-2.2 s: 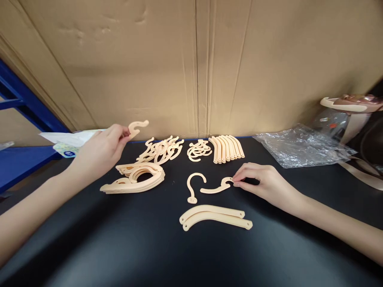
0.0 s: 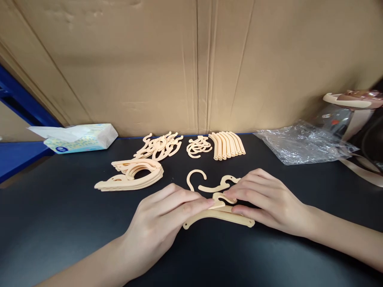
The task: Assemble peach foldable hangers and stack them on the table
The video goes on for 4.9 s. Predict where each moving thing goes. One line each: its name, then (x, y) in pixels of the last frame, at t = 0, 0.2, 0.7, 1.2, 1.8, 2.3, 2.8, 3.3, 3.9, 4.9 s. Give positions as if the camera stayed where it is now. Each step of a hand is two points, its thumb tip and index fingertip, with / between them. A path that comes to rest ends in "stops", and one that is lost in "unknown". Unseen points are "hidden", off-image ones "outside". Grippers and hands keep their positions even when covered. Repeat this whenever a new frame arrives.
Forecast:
peach hanger end clip: (218, 202) (223, 208) (223, 192) (221, 184) (221, 186) (220, 184) stops
peach hanger end clip: (218, 187) (218, 187) (218, 187) (218, 184) (218, 182) stops
peach hanger hook: (189, 177) (189, 177) (189, 177) (189, 177) (189, 177) (189, 177) (189, 177) (193, 171) (185, 168) (184, 170)
peach curved hanger arm: (220, 215) (220, 215) (220, 215) (220, 215) (220, 215) (220, 215) (220, 215) (220, 215) (219, 214) (219, 204)
peach curved hanger arm: (223, 209) (223, 209) (223, 209) (223, 209) (223, 209) (223, 209) (223, 209) (223, 209) (215, 206) (215, 197)
left hand: (190, 208)/(217, 203) (192, 220)/(221, 213) (200, 208)/(211, 195) (203, 213)/(212, 198) (204, 215)/(209, 189) (204, 214)/(208, 186) (202, 213)/(207, 187) (199, 209)/(205, 182) (199, 201)/(189, 176) (182, 188)/(189, 183)
right hand: (234, 207)/(227, 198) (237, 212)/(230, 201) (241, 186)/(241, 187) (239, 182)/(241, 187) (238, 182)/(237, 184) (238, 183)/(236, 183) (237, 185)/(234, 181) (237, 185)/(234, 181) (237, 227)/(228, 202) (236, 209)/(234, 197)

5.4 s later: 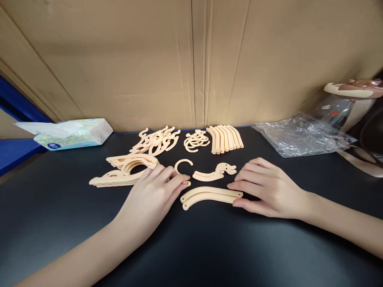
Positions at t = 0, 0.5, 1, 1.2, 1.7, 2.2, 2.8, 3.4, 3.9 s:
peach hanger hook: (177, 165) (175, 165) (184, 164) (203, 173) (226, 190) (249, 169) (254, 158) (247, 155) (258, 174)
peach curved hanger arm: (215, 197) (215, 197) (215, 197) (215, 197) (215, 197) (215, 197) (216, 197) (221, 205) (231, 197)
left hand: (184, 183)/(187, 181) (179, 186)/(184, 185) (178, 185)/(189, 186) (189, 201)/(201, 200) (201, 219)/(209, 217) (200, 215)/(210, 210) (196, 205)/(185, 207) (196, 202)/(187, 204) (197, 177)/(193, 179)
right hand: (233, 200)/(232, 190) (234, 195)/(231, 187) (234, 193)/(225, 181) (235, 190)/(224, 177) (238, 188)/(231, 191) (244, 159)/(238, 168) (238, 164)/(237, 158) (236, 170)/(231, 170) (233, 171)/(229, 168)

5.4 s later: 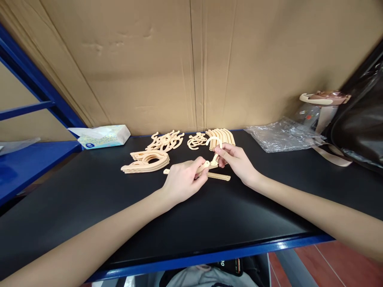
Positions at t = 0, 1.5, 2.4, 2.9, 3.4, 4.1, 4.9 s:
left hand: (205, 169)/(201, 173) (211, 172)/(212, 173) (211, 172)/(210, 171) (210, 172)/(210, 170) (210, 171)/(210, 169) (209, 172)/(207, 173) (211, 173)/(214, 159)
right hand: (214, 148)/(215, 155) (213, 152)/(209, 150) (212, 153)/(213, 154) (212, 153)/(214, 153) (212, 152)/(216, 154) (215, 150)/(218, 153) (213, 152)/(215, 155)

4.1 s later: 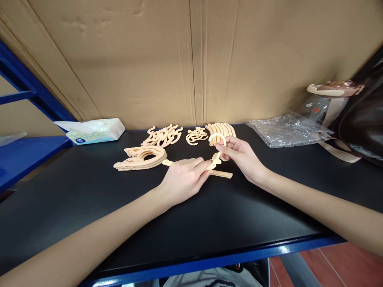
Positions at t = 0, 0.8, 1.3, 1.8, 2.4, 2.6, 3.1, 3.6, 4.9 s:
peach hanger hook: (224, 140) (221, 143) (218, 144) (218, 144) (220, 142) (221, 142) (222, 143) (213, 143) (193, 146)
peach curved hanger arm: (187, 167) (188, 168) (189, 167) (189, 167) (188, 167) (188, 167) (187, 169) (176, 175) (177, 183)
peach curved hanger arm: (215, 173) (215, 173) (215, 173) (215, 173) (215, 173) (215, 173) (215, 173) (215, 173) (207, 173)
left hand: (210, 169)/(208, 170) (212, 171)/(215, 156) (213, 172)/(215, 161) (213, 173)/(215, 167) (212, 171)/(214, 168) (211, 170)/(212, 168) (209, 169)/(209, 168) (203, 171)/(208, 164) (196, 158)/(200, 160)
right hand: (216, 146)/(219, 148) (214, 148)/(216, 151) (214, 149)/(215, 152) (214, 150)/(213, 151) (214, 149)/(215, 149) (213, 148)/(215, 148) (213, 150)/(218, 149) (212, 152)/(211, 151) (205, 175)/(199, 175)

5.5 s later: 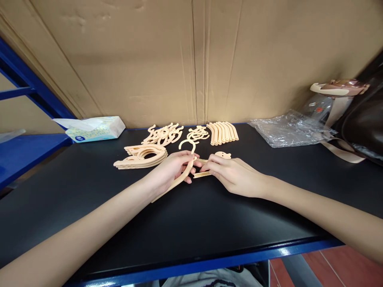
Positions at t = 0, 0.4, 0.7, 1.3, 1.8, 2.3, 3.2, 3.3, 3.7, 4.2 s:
peach hanger hook: (193, 144) (196, 145) (197, 145) (198, 147) (202, 148) (203, 147) (202, 146) (203, 146) stops
peach curved hanger arm: (211, 173) (215, 174) (216, 172) (217, 172) (220, 171) (221, 169) stops
left hand: (196, 158)/(200, 157) (199, 159)/(202, 162) (200, 159)/(201, 163) (199, 160)/(203, 162) (200, 161)/(208, 162) (202, 160)/(208, 164) (203, 161)/(209, 161) (202, 162)/(210, 162) (206, 162)/(212, 164) (207, 164)/(211, 167)
right hand: (213, 172)/(201, 172) (212, 167)/(212, 172) (210, 166)/(211, 172) (208, 172)/(205, 170) (208, 172)/(208, 172) (209, 171)/(207, 168) (209, 171)/(209, 172) (210, 171)/(209, 172) (211, 171)/(207, 169) (210, 171)/(209, 174)

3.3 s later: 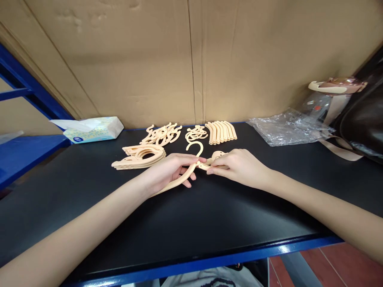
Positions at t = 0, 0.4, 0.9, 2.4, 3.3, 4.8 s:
peach hanger hook: (201, 146) (203, 149) (204, 147) (205, 149) (212, 154) (217, 171)
peach curved hanger arm: (174, 183) (174, 185) (176, 183) (184, 182) (169, 179) (187, 182)
peach curved hanger arm: (220, 168) (220, 167) (221, 169) (219, 176) (222, 161) (213, 152)
left hand: (200, 161)/(208, 162) (204, 161)/(210, 164) (205, 163)/(209, 167) (202, 165)/(204, 177) (213, 179)/(190, 182) (216, 189)/(202, 191)
right hand: (208, 170)/(207, 172) (209, 171)/(205, 169) (208, 171)/(208, 173) (206, 174)/(216, 183) (206, 170)/(220, 164) (216, 159)/(212, 163)

